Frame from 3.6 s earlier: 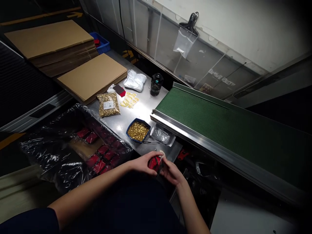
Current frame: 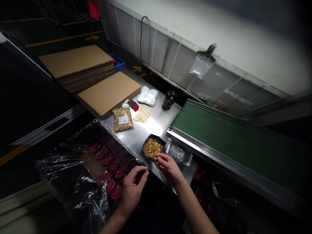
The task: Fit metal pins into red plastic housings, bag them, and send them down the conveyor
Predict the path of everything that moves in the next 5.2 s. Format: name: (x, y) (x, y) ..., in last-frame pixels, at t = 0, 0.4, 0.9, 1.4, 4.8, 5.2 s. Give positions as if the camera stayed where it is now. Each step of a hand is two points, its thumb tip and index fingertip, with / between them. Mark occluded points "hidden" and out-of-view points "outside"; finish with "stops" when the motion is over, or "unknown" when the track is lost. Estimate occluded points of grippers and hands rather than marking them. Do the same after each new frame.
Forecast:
small brass pin: (156, 158) (247, 231) outside outside hidden hidden
small brass pin: (156, 159) (248, 230) outside outside hidden hidden
left hand: (148, 174)/(147, 170) outside outside outside unknown
right hand: (156, 156)/(153, 155) outside/(239, 222) outside outside unknown

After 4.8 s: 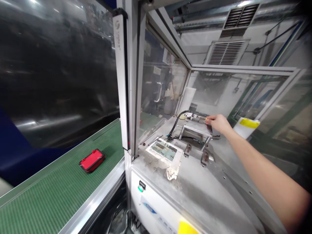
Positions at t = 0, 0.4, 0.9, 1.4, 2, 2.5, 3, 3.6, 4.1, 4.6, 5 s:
red and black plastic housing: (92, 161) (92, 161) (92, 161) (92, 161) (92, 161) (92, 161) outside hidden hidden hidden hidden
right hand: (205, 120)/(206, 120) (208, 118)/(208, 119) (225, 123)/(228, 129) outside outside (78, 189)/(76, 188) outside unknown

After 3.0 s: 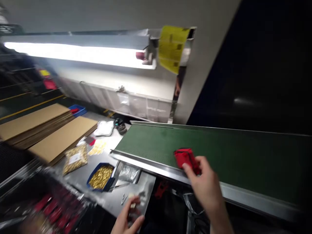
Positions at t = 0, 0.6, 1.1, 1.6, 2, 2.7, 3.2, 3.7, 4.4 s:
red and black plastic housing: (187, 160) outside outside outside outside outside outside outside outside
beige half-round pad: hidden (120, 201) (117, 212) outside outside outside outside outside (86, 223)
left hand: (145, 212)/(140, 195) outside/(83, 214) (48, 228)/(73, 218) (62, 222)/(81, 222) (64, 218)/(81, 224) (67, 213)/(84, 218) (66, 215)/(84, 219) (64, 215)/(83, 220) (62, 215)/(84, 217)
right hand: (184, 163)/(189, 163) (120, 203)/(126, 207) (114, 208)/(120, 208) outside outside outside outside outside outside

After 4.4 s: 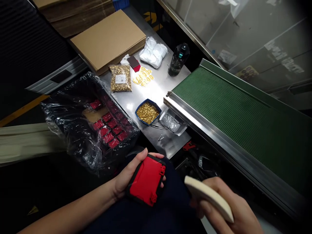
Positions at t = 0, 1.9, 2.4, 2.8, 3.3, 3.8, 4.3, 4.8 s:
red and black plastic housing: (147, 180) (166, 169) (149, 156) (151, 155) (155, 158) (163, 163) (168, 171) (170, 178)
beige half-round pad: (209, 197) (180, 159) (169, 149) (172, 150) (178, 152) stops
left hand: (148, 149)/(163, 158) (153, 146)/(178, 151) (145, 138)/(160, 146) (149, 140)/(159, 146) (160, 182)/(158, 136) (169, 195)/(170, 141) (171, 191)/(174, 149) (161, 203)/(166, 145)
right hand: (192, 199)/(192, 201) (176, 157)/(175, 157) (170, 148)/(172, 148) (166, 145)/(165, 144) (175, 153)/(168, 142) (177, 173)/(166, 138) (166, 206)/(188, 143) (172, 220)/(175, 152)

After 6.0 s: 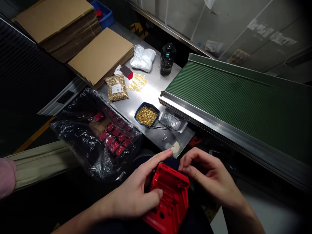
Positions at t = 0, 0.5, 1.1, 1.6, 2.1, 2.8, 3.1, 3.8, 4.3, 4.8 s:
red and black plastic housing: (168, 198) (171, 203) (172, 206) (168, 204) (167, 201) (167, 191) (169, 156) (147, 160) (146, 173) (146, 180)
small metal clippers: (164, 138) (164, 138) (164, 138) (164, 138) (164, 138) (164, 138) (164, 138) (166, 146) (168, 157) (159, 165)
left hand: (162, 195)/(171, 152) (168, 200)/(174, 155) (169, 206)/(173, 157) (167, 205)/(171, 156) (165, 201)/(170, 154) (163, 187)/(174, 148) (169, 172)/(167, 141) (145, 173)/(142, 145) (155, 194)/(143, 154) (155, 203)/(146, 158)
right hand: (183, 165)/(184, 168) (190, 172)/(191, 174) (190, 177)/(189, 180) (200, 177)/(192, 176) (194, 172)/(190, 172) (181, 164)/(172, 150) (174, 148)/(168, 146) (165, 136)/(162, 136) (171, 162)/(169, 157) (162, 173)/(161, 165)

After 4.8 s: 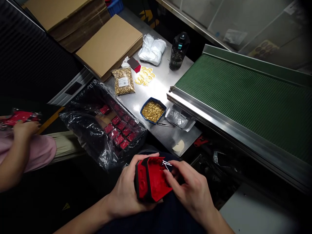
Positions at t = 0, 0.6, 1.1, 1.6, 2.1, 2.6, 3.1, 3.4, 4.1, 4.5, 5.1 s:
red and black plastic housing: (152, 179) (152, 176) (154, 174) (168, 186) (165, 195) (164, 199) (165, 198) (166, 192) (164, 182) (162, 184) (162, 186)
small metal clippers: (167, 164) (165, 165) (186, 151) (166, 152) (172, 173) (167, 177) (166, 177) (192, 154) (163, 185) (160, 188) (159, 188)
left hand: (161, 203)/(153, 156) (159, 201)/(152, 155) (161, 197)/(154, 152) (148, 185)/(177, 158) (154, 209)/(173, 157) (158, 223)/(173, 160) (159, 211)/(172, 160) (155, 199)/(170, 157) (168, 229)/(168, 162) outside/(167, 164) outside/(168, 165)
right hand: (169, 173)/(167, 165) (166, 171)/(164, 167) (186, 151)/(180, 157) (171, 158)/(168, 152) (178, 186)/(172, 172) (171, 188)/(168, 177) (177, 191)/(169, 181) (195, 160)/(192, 159) (168, 196)/(165, 188) (164, 199)/(161, 190) (165, 196)/(161, 189)

